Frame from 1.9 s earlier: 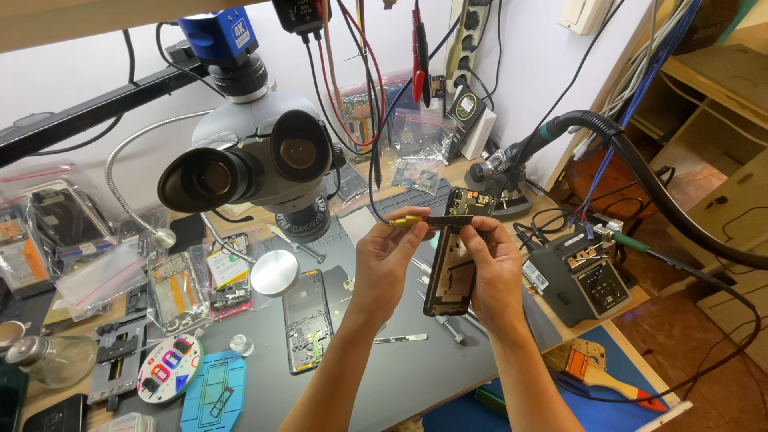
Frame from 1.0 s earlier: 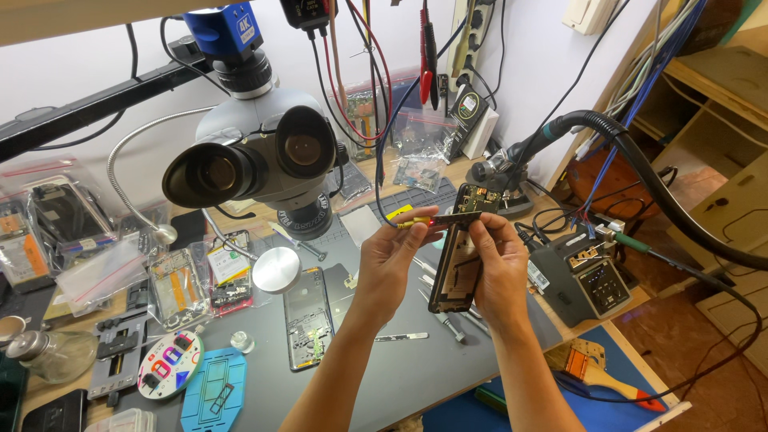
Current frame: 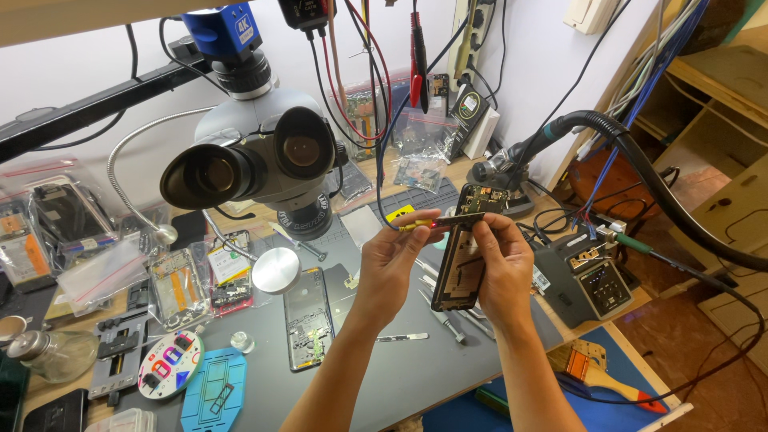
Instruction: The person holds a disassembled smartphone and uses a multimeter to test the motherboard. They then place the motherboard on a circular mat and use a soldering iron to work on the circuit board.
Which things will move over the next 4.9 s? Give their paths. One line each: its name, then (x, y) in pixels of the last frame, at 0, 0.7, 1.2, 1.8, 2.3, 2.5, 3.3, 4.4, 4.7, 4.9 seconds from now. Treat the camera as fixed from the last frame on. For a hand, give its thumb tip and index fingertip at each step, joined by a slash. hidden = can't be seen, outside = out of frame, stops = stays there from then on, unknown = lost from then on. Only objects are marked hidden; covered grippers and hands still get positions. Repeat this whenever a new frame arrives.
disassembled smartphone: (466, 251) (461, 250) (458, 278) (428, 322) (386, 330) (344, 287) (42, 270) outside outside outside
power cable with yellow plug and LED connector: (419, 226) (413, 218) (409, 232) (397, 240) (397, 230) (413, 215) (240, 227) outside outside outside
left hand: (424, 227)/(438, 210) (418, 223)/(429, 201) (463, 309)/(451, 268) (419, 341)/(425, 294) (285, 323)/(360, 282) (207, 380)/(296, 314) (77, 313)/(28, 217) outside outside outside
right hand: (477, 223)/(477, 219) (468, 224)/(466, 214) (468, 248)/(468, 246) (464, 214)/(429, 215) (402, 267)/(393, 255) (400, 248)/(391, 230) (318, 304)/(334, 319) outside outside outside

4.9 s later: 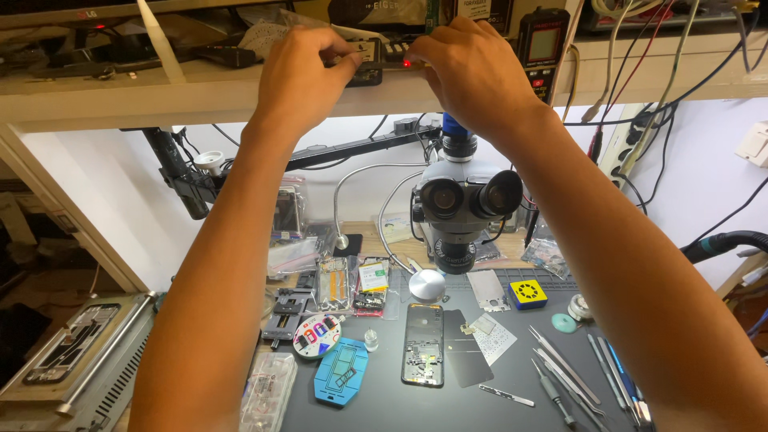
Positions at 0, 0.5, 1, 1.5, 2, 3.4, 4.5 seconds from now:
disassembled smartphone: (364, 59) (362, 60) (355, 53) (349, 38) (386, 199) (346, 49) (350, 46)
power cable with yellow plug and LED connector: (412, 64) (413, 61) (413, 58) (418, 56) (480, 221) (438, 66) (438, 88)
left hand: (356, 57)/(357, 62) (336, 68)/(358, 67) (331, 54)/(311, 54) (344, 60)/(334, 54) (399, 248)/(379, 200) (375, 71)/(368, 47) (377, 88)/(366, 48)
right hand: (425, 68)/(417, 59) (415, 67)/(417, 56) (414, 65)/(412, 52) (419, 67)/(417, 52) (488, 245)/(475, 211) (437, 76)/(434, 55) (445, 101)/(441, 81)

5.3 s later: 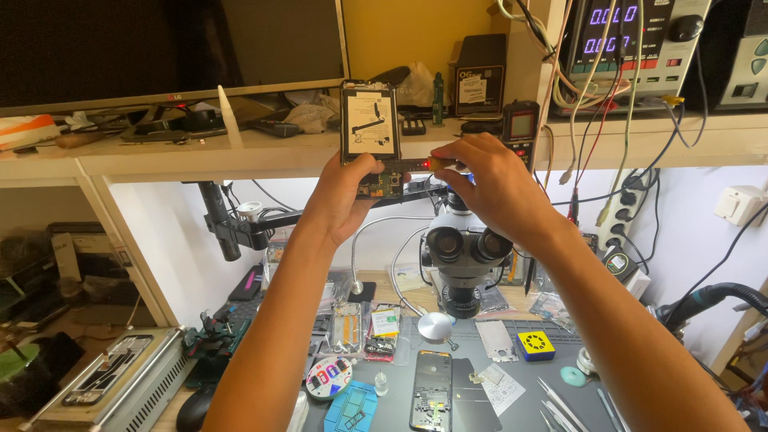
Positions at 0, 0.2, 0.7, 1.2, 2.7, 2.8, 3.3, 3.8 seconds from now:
disassembled smartphone: (371, 139) (371, 139) (373, 140) (375, 190) (380, 200) stops
power cable with yellow plug and LED connector: (436, 163) (435, 164) (436, 167) (451, 208) (459, 221) stops
left hand: (386, 170)/(382, 146) (391, 159)/(388, 138) (386, 158)/(385, 142) (382, 201)/(389, 187) (378, 214)/(390, 198) stops
right hand: (441, 172)/(437, 157) (442, 173)/(437, 159) (442, 175)/(439, 160) (456, 217)/(448, 201) (469, 232)/(456, 216) (468, 232)/(456, 216) stops

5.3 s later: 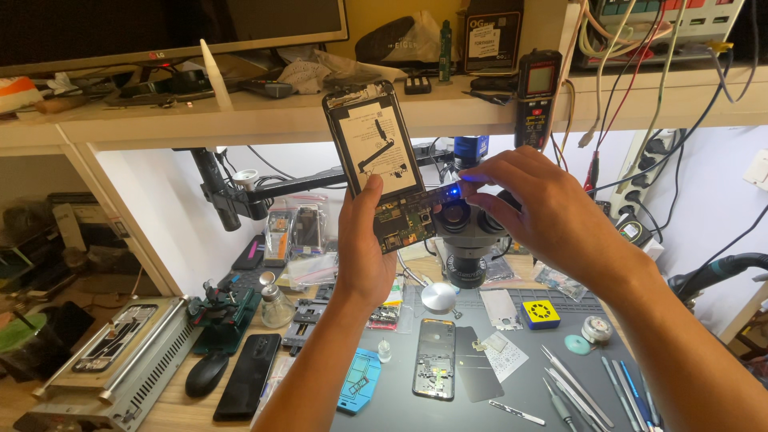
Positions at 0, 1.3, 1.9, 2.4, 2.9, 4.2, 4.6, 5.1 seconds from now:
disassembled smartphone: (378, 166) (391, 235) (461, 339) (462, 332) (425, 277) (401, 100) (399, 101) (401, 88)
power cable with yellow plug and LED connector: (466, 188) (485, 243) (561, 337) (550, 328) (521, 288) (454, 115) (460, 104) (447, 96)
left hand: (375, 183)/(382, 157) (422, 268)/(407, 238) (510, 371)/(464, 332) (479, 367)/(457, 322) (454, 316)/(443, 280) (408, 103)/(399, 93) (413, 147)/(387, 89) (409, 115)/(379, 91)
right hand: (469, 201)/(461, 178) (507, 261)/(518, 216) (531, 396)/(528, 374) (520, 390)/(514, 369) (547, 322)/(566, 287) (477, 121)/(472, 113) (481, 105)/(478, 100) (469, 98)/(468, 99)

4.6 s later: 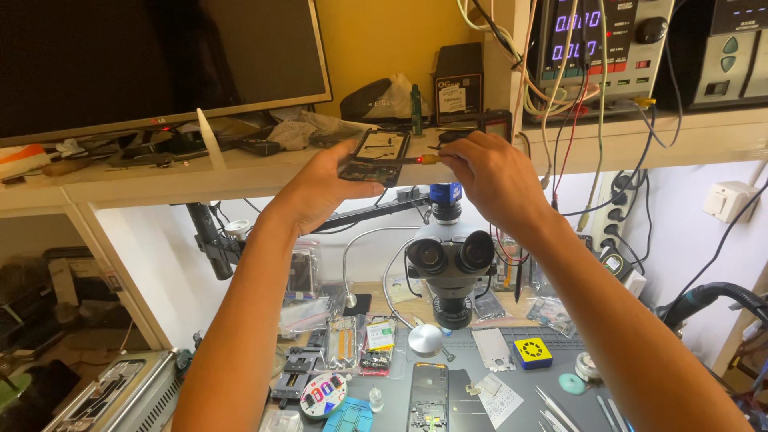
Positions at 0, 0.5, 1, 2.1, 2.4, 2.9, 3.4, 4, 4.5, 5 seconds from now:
disassembled smartphone: (376, 157) (383, 145) (380, 144) (371, 144) (363, 147) (359, 150) (361, 153) (374, 151) stops
power cable with yellow plug and LED connector: (430, 158) (421, 151) (423, 141) (403, 137) (396, 139) (389, 146) (392, 149) (406, 144) (409, 144) (412, 147)
left hand: (389, 198)/(366, 147) (385, 169)/(359, 148) (380, 161)/(370, 142) (352, 167)/(350, 151) (341, 171)/(341, 156) (329, 172)/(332, 156) (333, 175)/(338, 158) (353, 172)/(356, 153) stops
right hand: (448, 158)/(445, 154) (438, 153)/(438, 153) (444, 142)/(440, 148) (412, 132)/(417, 135) (404, 135)/(406, 137) (397, 142)/(396, 144) (401, 146)/(401, 145) (416, 144)/(418, 143) (419, 144)/(421, 143) (423, 147)/(423, 146)

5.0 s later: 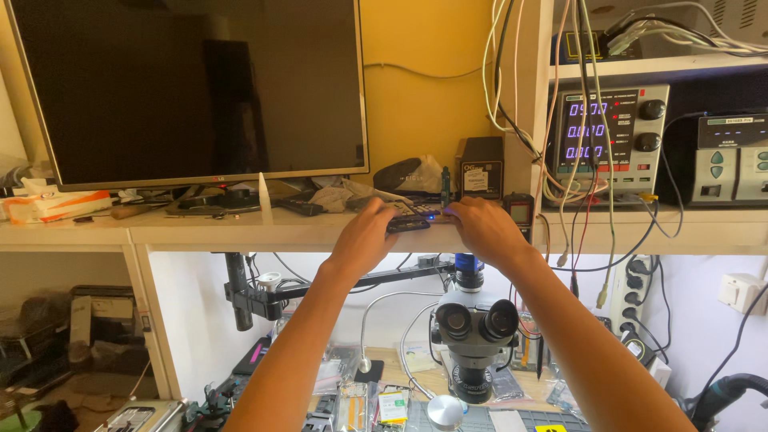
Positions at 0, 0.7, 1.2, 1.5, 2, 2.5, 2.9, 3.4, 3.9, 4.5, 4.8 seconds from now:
left hand: (394, 236)/(394, 218) (407, 243)/(398, 216) (403, 243)/(393, 210) (404, 256)/(382, 210) outside outside outside outside outside outside outside
right hand: (453, 218)/(453, 218) (465, 214)/(460, 201) (521, 217)/(518, 201) (582, 291)/(582, 267) outside outside outside outside outside outside outside

